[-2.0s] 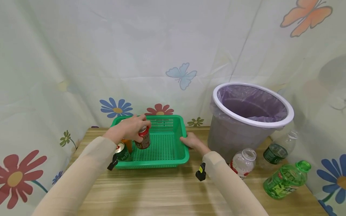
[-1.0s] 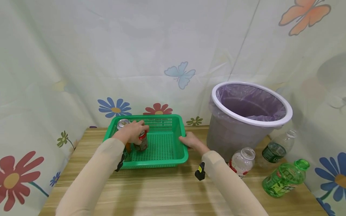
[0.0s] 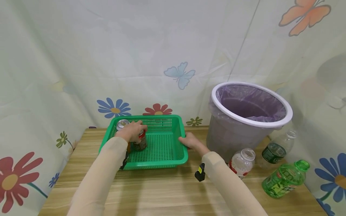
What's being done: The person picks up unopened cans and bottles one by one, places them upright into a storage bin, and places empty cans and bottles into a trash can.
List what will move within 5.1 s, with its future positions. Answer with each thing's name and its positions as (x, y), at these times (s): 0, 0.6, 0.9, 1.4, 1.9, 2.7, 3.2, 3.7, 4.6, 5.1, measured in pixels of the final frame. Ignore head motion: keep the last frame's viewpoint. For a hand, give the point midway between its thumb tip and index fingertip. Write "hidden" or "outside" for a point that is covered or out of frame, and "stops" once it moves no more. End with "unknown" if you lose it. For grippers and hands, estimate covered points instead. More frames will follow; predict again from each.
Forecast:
red soda can: (140, 140) (140, 138) (139, 136) (140, 134) (141, 133) (141, 133) (141, 133) (140, 133) (139, 131) (138, 130)
left hand: (148, 136) (147, 134) (147, 132) (147, 129) (148, 126) (148, 126) (149, 127) (149, 126) (154, 129) (160, 130)

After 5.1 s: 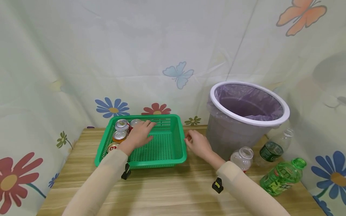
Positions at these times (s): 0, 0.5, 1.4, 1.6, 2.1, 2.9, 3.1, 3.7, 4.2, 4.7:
left hand: (159, 130) (170, 132) (196, 126) (202, 123) (208, 111) (211, 98) (214, 99) (217, 100) stops
right hand: (188, 138) (188, 150) (203, 158) (209, 158) (232, 158) (259, 161) (261, 161) (260, 159) (254, 162) (248, 162)

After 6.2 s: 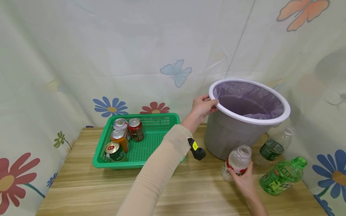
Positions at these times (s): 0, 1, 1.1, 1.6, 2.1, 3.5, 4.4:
clear bottle with red and white label: (237, 163) (242, 163) (243, 163) (250, 161) (256, 156) (276, 143) (278, 123)
right hand: (237, 161) (243, 160) (243, 159) (250, 158) (255, 153) (274, 141) (274, 119)

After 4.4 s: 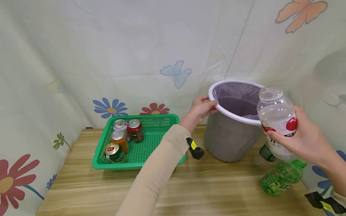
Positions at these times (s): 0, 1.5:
clear bottle with red and white label: (278, 124) (277, 80)
right hand: (274, 120) (273, 81)

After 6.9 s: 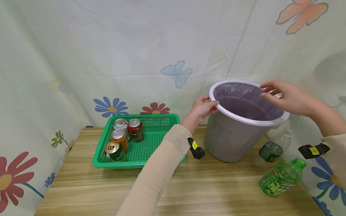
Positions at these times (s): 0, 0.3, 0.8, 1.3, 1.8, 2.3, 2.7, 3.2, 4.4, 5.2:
right hand: (261, 92) (268, 97) (277, 108) (284, 120) (291, 132) (302, 140) (304, 142) (309, 145) (301, 165) (291, 168)

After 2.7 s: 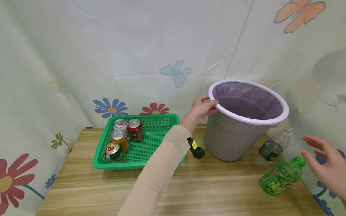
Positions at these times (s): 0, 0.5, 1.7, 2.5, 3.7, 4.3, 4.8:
green plastic bottle: (281, 176) (281, 176) (281, 176) (281, 176) (281, 174) (283, 171) (288, 169)
right hand: (303, 140) (308, 143) (301, 163) (291, 167) (278, 166) (279, 162) (280, 159)

